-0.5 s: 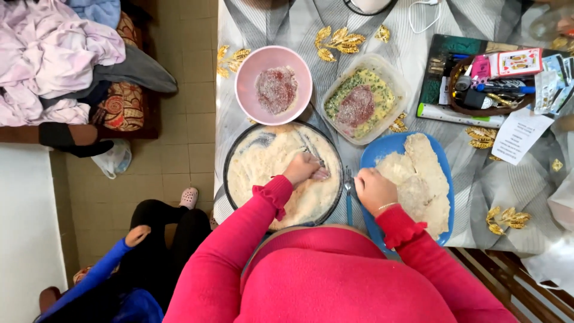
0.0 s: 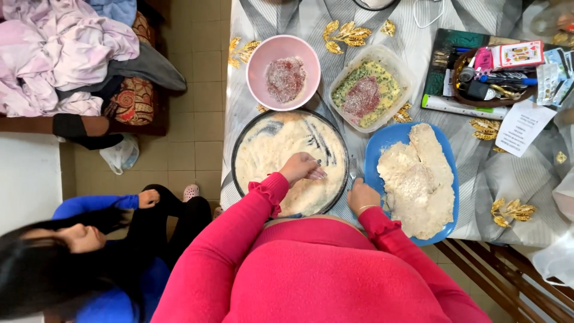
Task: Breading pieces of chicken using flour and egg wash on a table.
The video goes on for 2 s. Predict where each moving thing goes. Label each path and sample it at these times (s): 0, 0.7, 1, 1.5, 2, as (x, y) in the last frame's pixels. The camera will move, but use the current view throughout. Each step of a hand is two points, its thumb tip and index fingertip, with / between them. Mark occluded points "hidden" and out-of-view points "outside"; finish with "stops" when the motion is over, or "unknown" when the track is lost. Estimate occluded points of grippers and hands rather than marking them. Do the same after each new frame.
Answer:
metal fork: (354, 174) (387, 129) (371, 105) (368, 87) (370, 86)
raw meat slice with egg wash: (361, 97) (361, 97) (361, 97) (362, 69) (366, 62)
left hand: (316, 164)/(319, 166) (322, 144)/(324, 143) (334, 119)/(333, 119) (343, 109)/(341, 115) (341, 112)/(339, 113)
right hand: (350, 190)/(359, 188) (388, 143)/(392, 138) (380, 109)/(375, 106) (379, 95)/(377, 97) (386, 87)/(379, 87)

